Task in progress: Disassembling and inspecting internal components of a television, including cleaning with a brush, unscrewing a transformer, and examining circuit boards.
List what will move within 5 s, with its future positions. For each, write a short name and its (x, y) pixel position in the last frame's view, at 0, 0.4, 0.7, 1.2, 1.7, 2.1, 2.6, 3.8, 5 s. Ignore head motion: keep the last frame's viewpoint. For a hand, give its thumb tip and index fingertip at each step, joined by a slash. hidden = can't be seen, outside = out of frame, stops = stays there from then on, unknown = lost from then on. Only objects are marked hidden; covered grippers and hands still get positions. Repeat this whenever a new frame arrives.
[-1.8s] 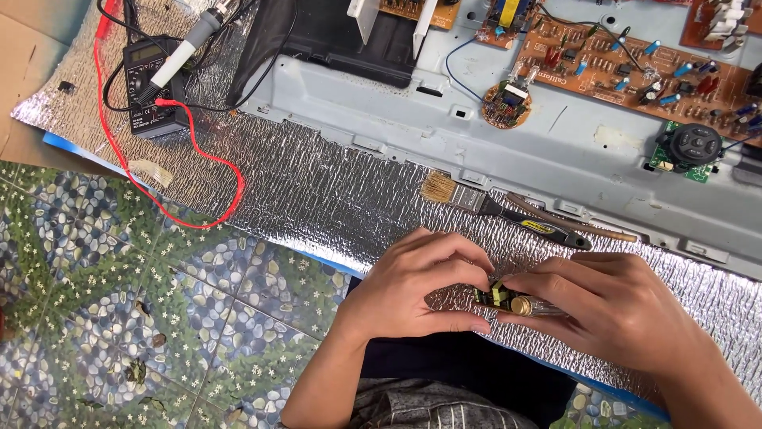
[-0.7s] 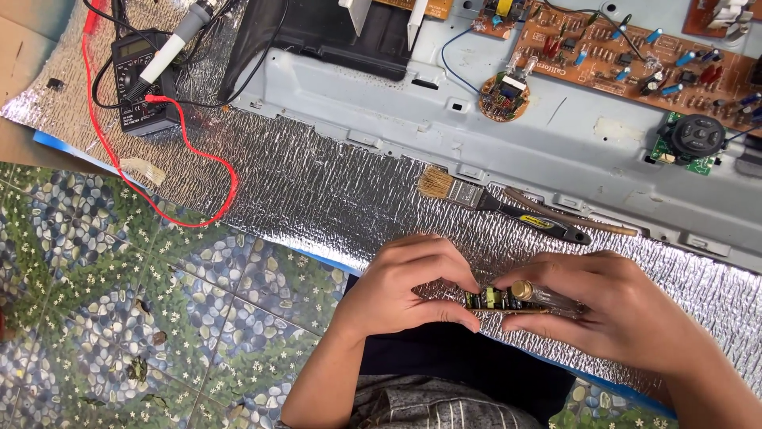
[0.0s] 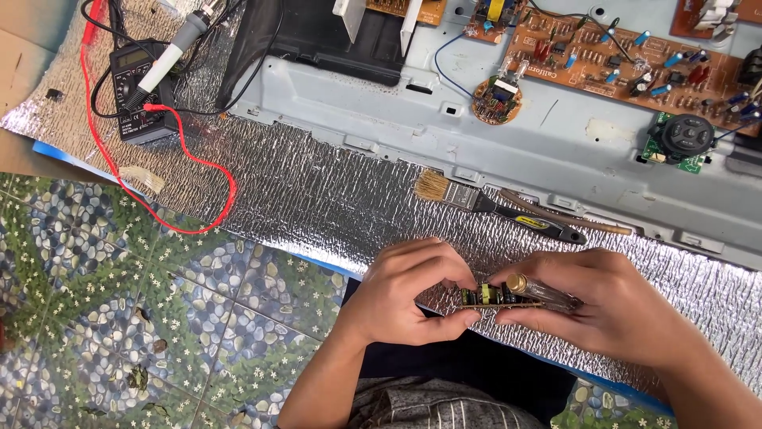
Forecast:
small circuit board with yellow transformer: (497, 297) (500, 289) (504, 297) (505, 283) (509, 285) (493, 281) (478, 271) (484, 264) (486, 315)
clear-handled screwdriver with brass cap: (539, 291) (549, 287) (548, 294) (553, 273) (581, 289) (551, 300) (515, 300) (529, 281) (678, 287)
left hand: (475, 310)/(467, 289) (479, 300)/(470, 274) (486, 315)/(470, 289) (474, 294)/(469, 289) (480, 316)/(472, 255) (454, 284)/(455, 265) (448, 269)/(451, 247) (449, 266)/(448, 262) (465, 291)/(468, 274)
right hand: (506, 327)/(502, 288) (514, 314)/(505, 279) (514, 334)/(506, 286) (516, 332)/(514, 262) (536, 310)/(535, 262) (522, 305)/(511, 264) (513, 299)/(492, 252) (520, 290)/(498, 239) (659, 252)/(689, 251)

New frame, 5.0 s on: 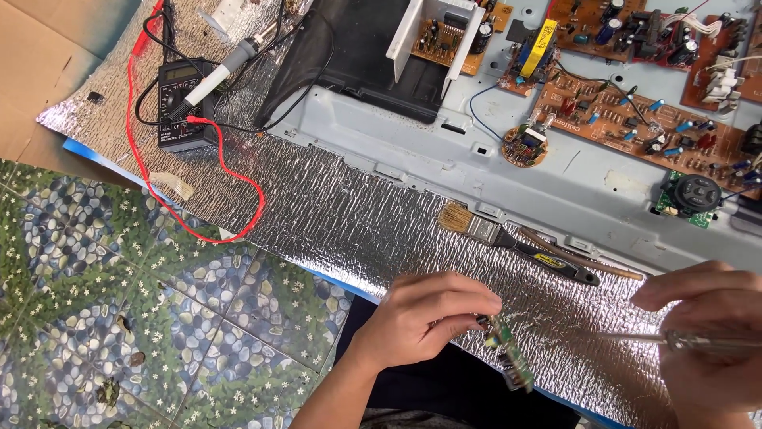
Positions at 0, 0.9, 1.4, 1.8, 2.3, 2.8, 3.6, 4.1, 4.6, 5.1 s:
small circuit board with yellow transformer: (506, 349) (474, 357) (487, 342) (546, 225) (554, 220) outside (585, 262) (578, 261) (572, 264) (564, 263)
clear-handled screwdriver with brass cap: (685, 341) (577, 330) (545, 320) (600, 270) (614, 259) (729, 271) (634, 274) hidden hidden hidden
left hand: (484, 325)/(492, 307) (467, 332)/(475, 311) (468, 323)/(484, 288) (452, 283)/(468, 239) (455, 286)/(479, 258) (454, 288)/(479, 263) (456, 285)/(481, 268) (455, 285)/(480, 271) (452, 283)/(479, 270) (446, 286)/(477, 268)
right hand: (665, 306)/(696, 307) (578, 355)/(578, 324) (528, 333)/(509, 314) (598, 277)/(570, 277) (621, 266)/(580, 266) (743, 282)/(672, 262) (629, 280)/(602, 265) (613, 288)/(584, 275) (606, 296)/(580, 282) (586, 303)/(574, 315)

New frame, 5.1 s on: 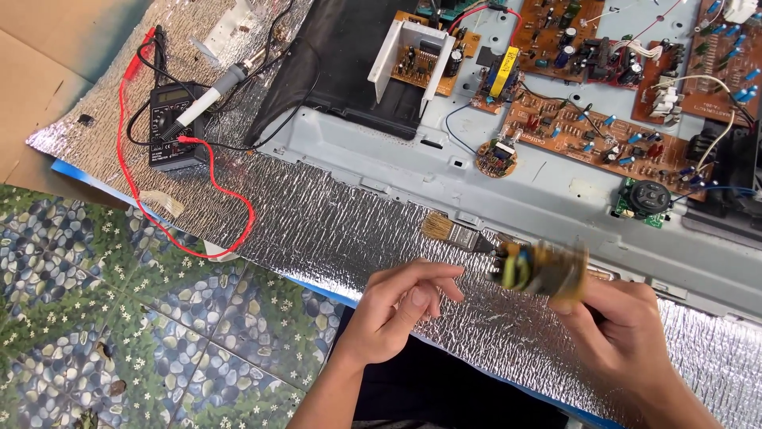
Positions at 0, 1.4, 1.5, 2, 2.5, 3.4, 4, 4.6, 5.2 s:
small circuit board with yellow transformer: (538, 269) (446, 284) (438, 280) (430, 275) (431, 276) (430, 278) (431, 284) (458, 298) (479, 316)
clear-handled screwdriver with brass cap: hidden (530, 306) (533, 305) (533, 314) (525, 324) (502, 330) (521, 327) (586, 296) (569, 327)
left hand: (431, 288)/(460, 272) (456, 320)/(459, 280) (446, 314)/(452, 265) (437, 308)/(446, 254) (437, 307)/(446, 250) (439, 311)/(448, 255) (442, 319)/(449, 255) (469, 321)/(460, 280) (483, 328)/(478, 300)
right hand: (559, 306)/(549, 318) (512, 321)/(524, 290) (518, 321)/(532, 293) (516, 331)/(521, 302) (519, 338)/(517, 313) (513, 350)/(506, 321) (518, 343)/(519, 313) (583, 313)/(605, 286) (558, 337)/(574, 319)

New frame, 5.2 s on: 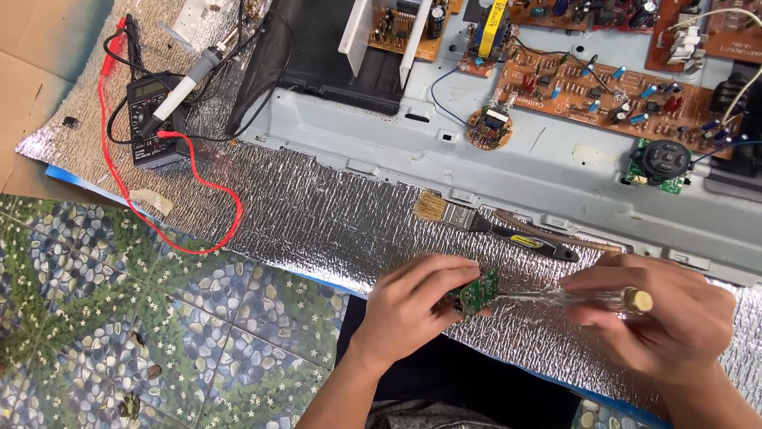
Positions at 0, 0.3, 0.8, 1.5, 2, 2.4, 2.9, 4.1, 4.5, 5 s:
clear-handled screwdriver with brass cap: (574, 298) (584, 303) (575, 311) (558, 304) (586, 316) (577, 309) (575, 311) (603, 301) (581, 297) (595, 297)
left hand: (482, 303)/(474, 275) (459, 292)/(484, 279) (458, 295)/(487, 279) (460, 296)/(489, 280) (460, 299)/(491, 279) (463, 300)/(489, 280) (461, 300)/(489, 279) (460, 298)/(489, 275) stops
right hand: (562, 309)/(579, 289) (576, 310)/(592, 293) (566, 323)/(585, 317) (545, 320)/(551, 296) (564, 328)/(581, 309) (562, 321)/(573, 300) (564, 323)/(569, 301) (613, 294)/(611, 288) (574, 302)/(573, 285) (605, 292)/(591, 283)

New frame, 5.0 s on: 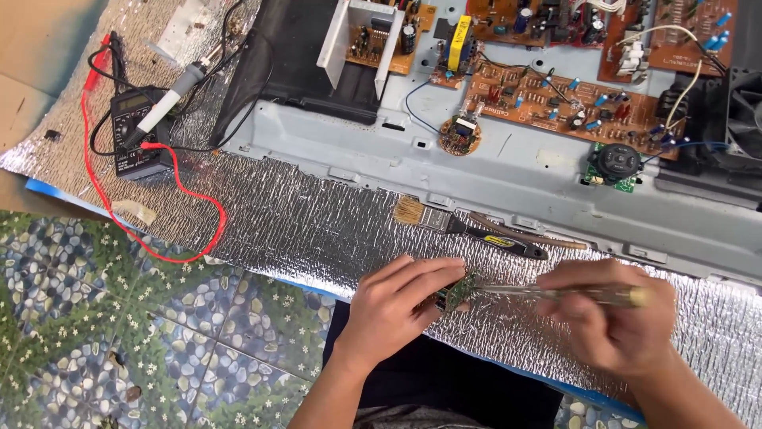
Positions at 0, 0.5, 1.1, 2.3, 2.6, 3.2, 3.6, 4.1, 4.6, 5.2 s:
small circuit board with yellow transformer: (457, 292) (456, 292) (456, 293) (447, 293) (465, 284) (463, 284) (455, 281) (451, 281) (432, 273) (435, 279)
clear-handled screwdriver with brass cap: (560, 293) (521, 287) (576, 302) (589, 299) (592, 297) (574, 279) (555, 281) (539, 287) (512, 270) (510, 275)
left hand: (432, 299)/(459, 272) (435, 299)/(459, 273) (430, 301)/(461, 271) (456, 306)/(445, 270) (473, 305)/(455, 266) (476, 311)/(459, 264) (464, 305)/(454, 258) (454, 305)/(447, 260) (449, 296)/(433, 256) (441, 301)/(431, 257)
right hand: (568, 288)/(556, 280) (514, 291)/(501, 284) (570, 297)/(567, 289) (564, 294)/(557, 292) (569, 288)/(570, 294) (564, 286)/(566, 274) (546, 296)/(546, 270) (528, 309)/(536, 282) (502, 289)/(496, 260) (507, 285)/(501, 273)

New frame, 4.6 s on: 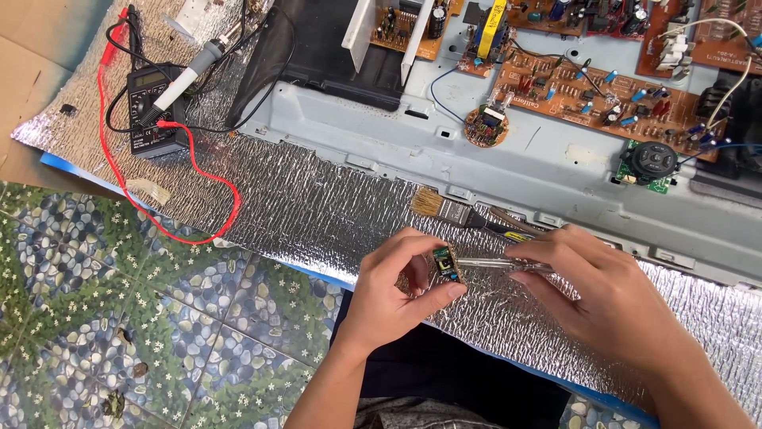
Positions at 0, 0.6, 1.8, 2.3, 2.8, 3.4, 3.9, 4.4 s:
small circuit board with yellow transformer: (446, 266) (450, 272) (667, 181) (590, 283) (566, 219) (502, 197) (460, 208) (455, 202)
clear-handled screwdriver with brass cap: (530, 266) (528, 271) (660, 243) (624, 256) (592, 268) (541, 248) (524, 242) (519, 240)
left hand: (463, 290)/(449, 248) (454, 294)/(447, 249) (442, 299)/(425, 208) (441, 300)/(426, 214) (425, 308)/(421, 211) (364, 284)/(397, 196) (382, 275)/(399, 195) (390, 271)/(402, 194)
right hand: (518, 284)/(514, 255) (524, 281)/(519, 268) (669, 248)/(642, 239) (596, 275)/(593, 244) (568, 265)/(563, 249) (529, 250)/(526, 241) (516, 248)/(517, 235) (510, 247)/(515, 227)

